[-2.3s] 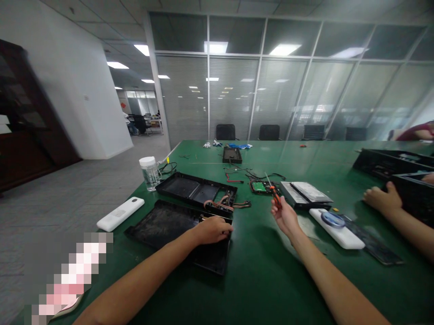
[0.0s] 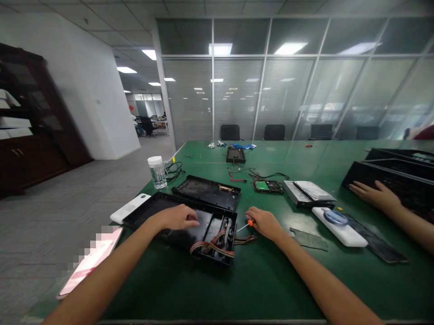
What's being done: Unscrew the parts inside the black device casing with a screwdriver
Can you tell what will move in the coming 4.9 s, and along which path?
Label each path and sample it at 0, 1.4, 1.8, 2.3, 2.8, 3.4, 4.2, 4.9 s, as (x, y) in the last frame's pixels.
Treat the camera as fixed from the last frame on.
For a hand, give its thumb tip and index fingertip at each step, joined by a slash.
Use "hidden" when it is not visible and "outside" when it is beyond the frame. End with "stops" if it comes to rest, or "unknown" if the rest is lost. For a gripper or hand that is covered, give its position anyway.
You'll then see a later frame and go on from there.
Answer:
orange-handled screwdriver: (250, 223) (257, 212) (259, 209) (257, 203) (247, 213) (239, 211) (229, 205) (270, 193)
left hand: (197, 227)/(197, 225) (227, 217)/(228, 218) (226, 218)/(229, 219) (225, 220)/(228, 222) (225, 219)/(228, 219) (225, 219)/(229, 219) (223, 219)/(228, 221) (204, 213)/(207, 216)
right hand: (251, 219)/(247, 218) (255, 211)/(257, 217) (257, 210)/(259, 216) (259, 213)/(261, 204) (260, 204)/(258, 209) (243, 202)/(251, 206) (223, 193)/(235, 196) (259, 206)/(261, 204)

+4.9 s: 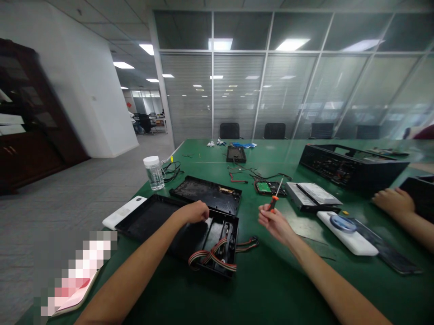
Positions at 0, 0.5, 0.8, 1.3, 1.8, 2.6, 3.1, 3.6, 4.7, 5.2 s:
orange-handled screwdriver: (275, 199) (230, 299) (237, 297) (241, 274) (247, 243) (252, 210) (250, 212) (250, 212) (256, 201) (254, 217)
black casing with ribbon cables: (182, 228) (181, 233) (190, 240) (199, 237) (199, 195) stops
black cover panel with small gold circuit board: (207, 194) (207, 195) (207, 195) (202, 190) (197, 244) (184, 233) stops
left hand: (203, 219)/(207, 222) (206, 205)/(210, 203) (208, 212)/(210, 207) (213, 206)/(212, 203) (197, 280)/(192, 279) (225, 230)/(226, 231) (231, 229)/(231, 230) (233, 229)/(229, 231) (229, 232)/(229, 236) (229, 230)/(233, 226)
right hand: (263, 213)/(266, 211) (239, 306)/(227, 277) (250, 306)/(245, 293) (250, 281)/(247, 276) (228, 221)/(223, 214) (261, 218)/(260, 216) (259, 219)/(256, 216) (257, 220)/(255, 217) (262, 213)/(263, 205) (268, 205)/(268, 210)

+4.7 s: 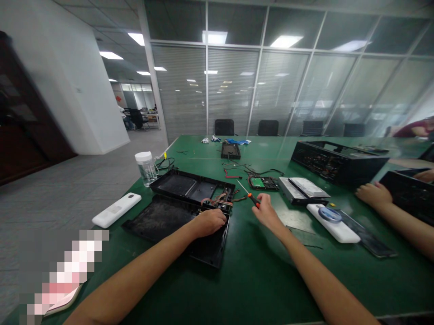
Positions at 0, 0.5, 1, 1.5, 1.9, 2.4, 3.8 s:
orange-handled screwdriver: (250, 195) (248, 210) (242, 214) (235, 212) (228, 208) (229, 206) (267, 177)
left hand: (224, 226)/(223, 230) (223, 224)/(227, 220) (223, 224)/(230, 214) (222, 224)/(229, 214) (222, 224)/(226, 218) (223, 224)/(228, 216) (223, 225)/(227, 224)
right hand: (256, 207)/(256, 199) (261, 198)/(261, 203) (252, 205)/(251, 209) (237, 201)/(244, 205) (226, 200)/(231, 198) (227, 195)/(233, 193) (280, 186)/(273, 186)

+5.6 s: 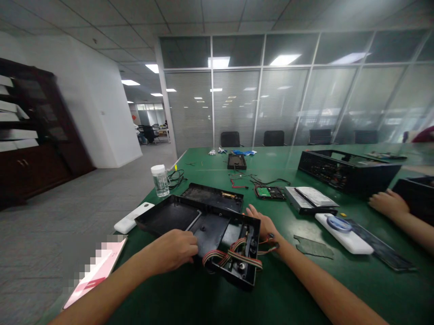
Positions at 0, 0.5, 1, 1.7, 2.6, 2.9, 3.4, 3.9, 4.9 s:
orange-handled screwdriver: hidden (252, 210) (249, 213) (251, 210) (259, 220) (250, 220) (249, 220) (243, 214) (237, 212)
left hand: (194, 261)/(191, 261) (208, 237)/(207, 235) (212, 218)/(213, 221) (235, 228)/(236, 230) stops
right hand: (249, 220)/(246, 214) (253, 217)/(254, 218) (250, 218)/(251, 221) (252, 215)/(254, 220) (266, 205)/(265, 210) (261, 209)/(260, 212) (259, 210)/(258, 213) (244, 202)/(249, 207) (236, 205)/(240, 204)

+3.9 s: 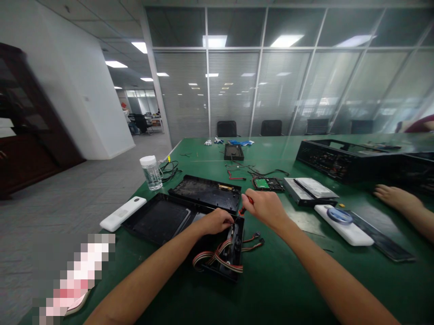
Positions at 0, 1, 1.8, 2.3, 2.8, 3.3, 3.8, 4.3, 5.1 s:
orange-handled screwdriver: (243, 210) (236, 208) (248, 209) (275, 201) (240, 309) (245, 269) (253, 230) (257, 205) (257, 206)
black casing with ribbon cables: (186, 229) (186, 229) (185, 229) (185, 229) (191, 237) (199, 231) (196, 190) stops
black cover panel with small gold circuit board: (206, 192) (206, 192) (206, 192) (206, 192) (206, 194) (204, 188) (197, 232) (191, 234) (188, 231)
left hand: (230, 225)/(234, 227) (230, 225)/(233, 228) (231, 225)/(234, 225) (207, 223)/(208, 221) (206, 204)/(208, 200) (208, 204)/(209, 202) (194, 254)/(191, 257) (201, 254)/(205, 249) (231, 235)/(229, 235)
right hand: (244, 197)/(249, 202) (235, 201)/(240, 199) (256, 197)/(259, 205) (265, 204)/(265, 214) (253, 306)/(237, 284) (254, 275)/(248, 269) (235, 217)/(227, 207) (258, 209)/(257, 209) (255, 209)/(257, 213)

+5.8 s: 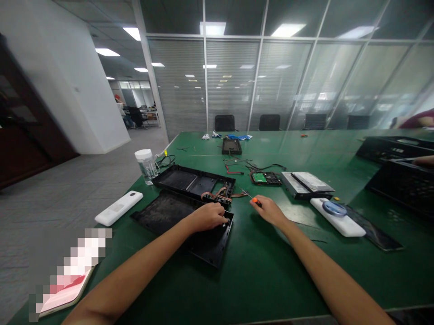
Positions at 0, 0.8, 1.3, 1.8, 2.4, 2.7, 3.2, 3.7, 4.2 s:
orange-handled screwdriver: (254, 200) (255, 200) (255, 198) (258, 193) (248, 208) (245, 212) (232, 208) stops
right hand: (252, 203)/(254, 207) (252, 203)/(254, 207) (253, 201)/(256, 206) (256, 198)/(257, 198) (260, 196)/(259, 203) (255, 200)/(254, 207) (228, 198)/(235, 200) (226, 191)/(232, 192) (228, 191)/(235, 192)

